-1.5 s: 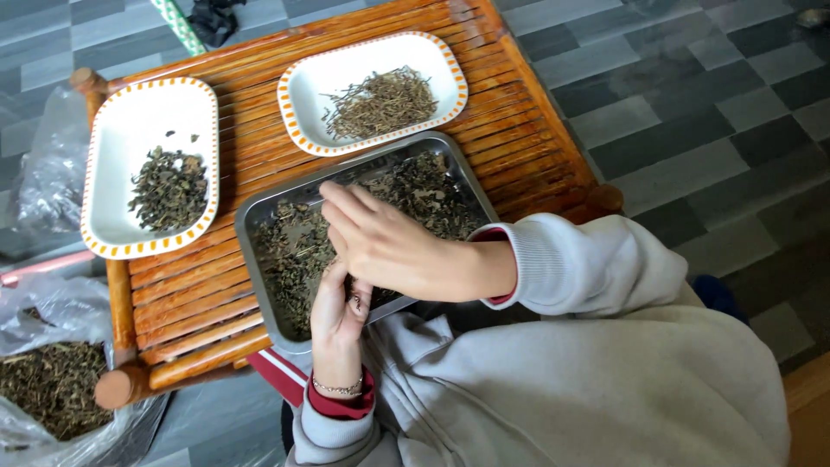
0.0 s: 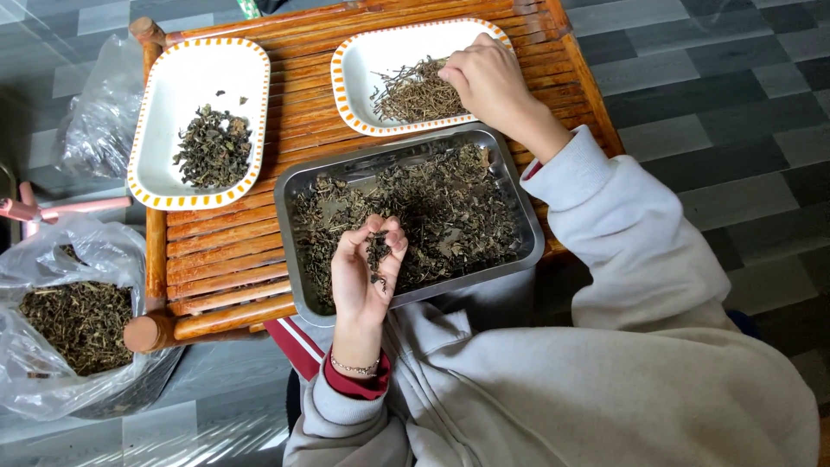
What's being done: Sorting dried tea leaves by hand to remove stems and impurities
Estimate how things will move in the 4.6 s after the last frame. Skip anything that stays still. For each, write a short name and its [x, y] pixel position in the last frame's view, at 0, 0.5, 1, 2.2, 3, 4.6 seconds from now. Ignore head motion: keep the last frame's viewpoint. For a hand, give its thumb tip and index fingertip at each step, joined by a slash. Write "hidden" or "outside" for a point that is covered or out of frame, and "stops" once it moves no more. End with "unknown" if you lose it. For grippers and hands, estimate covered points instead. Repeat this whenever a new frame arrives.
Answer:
left hand: [370, 230]/[370, 234] [356, 218]/[372, 192] [333, 215]/[354, 174] [333, 221]/[362, 179] [338, 219]/[371, 180] [360, 240]/[387, 184]
right hand: [439, 74]/[446, 83] [458, 70]/[463, 97] [450, 197]/[448, 182] [381, 251]/[380, 247] [445, 90]/[449, 93] [426, 97]/[424, 96]

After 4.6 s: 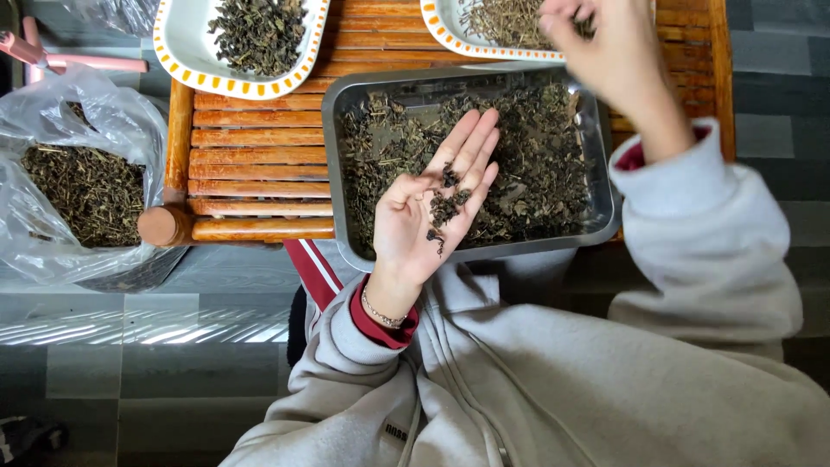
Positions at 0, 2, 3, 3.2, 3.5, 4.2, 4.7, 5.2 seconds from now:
small handful of dark dried tea leaves: [445, 205] [442, 208] [450, 213] [449, 213] [444, 209] [434, 201] [429, 200] [427, 197]
left hand: [436, 180]/[476, 117] [397, 144]/[478, 121] [408, 145]/[482, 142] [412, 145]/[488, 136] [406, 141]/[484, 118] [393, 140]/[461, 109] [396, 145]/[449, 105] [396, 146]/[446, 104]
right hand: [548, 14]/[547, 10] [541, 22]/[540, 19] [460, 208]/[467, 199] [465, 195]/[473, 188] [512, 114]/[517, 117] [450, 229]/[459, 202] [428, 234]/[438, 215] [416, 234]/[424, 217]

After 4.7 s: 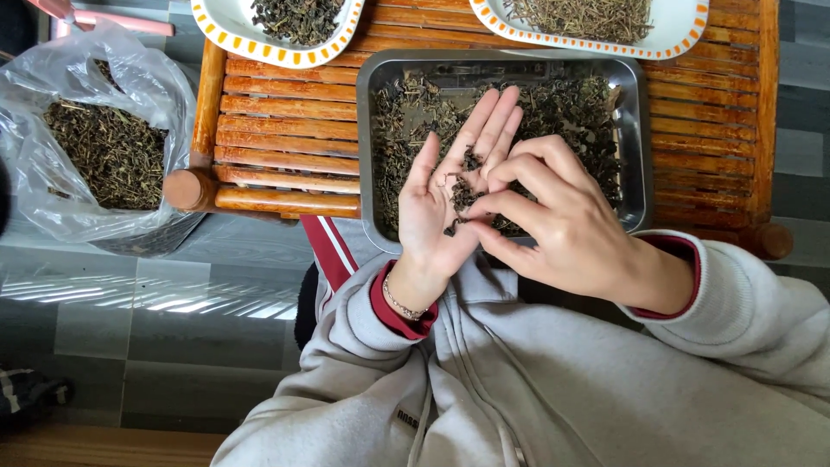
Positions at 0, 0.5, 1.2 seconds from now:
right hand: [465, 225]/[477, 207] [452, 225]/[461, 208] [455, 228]/[462, 215]

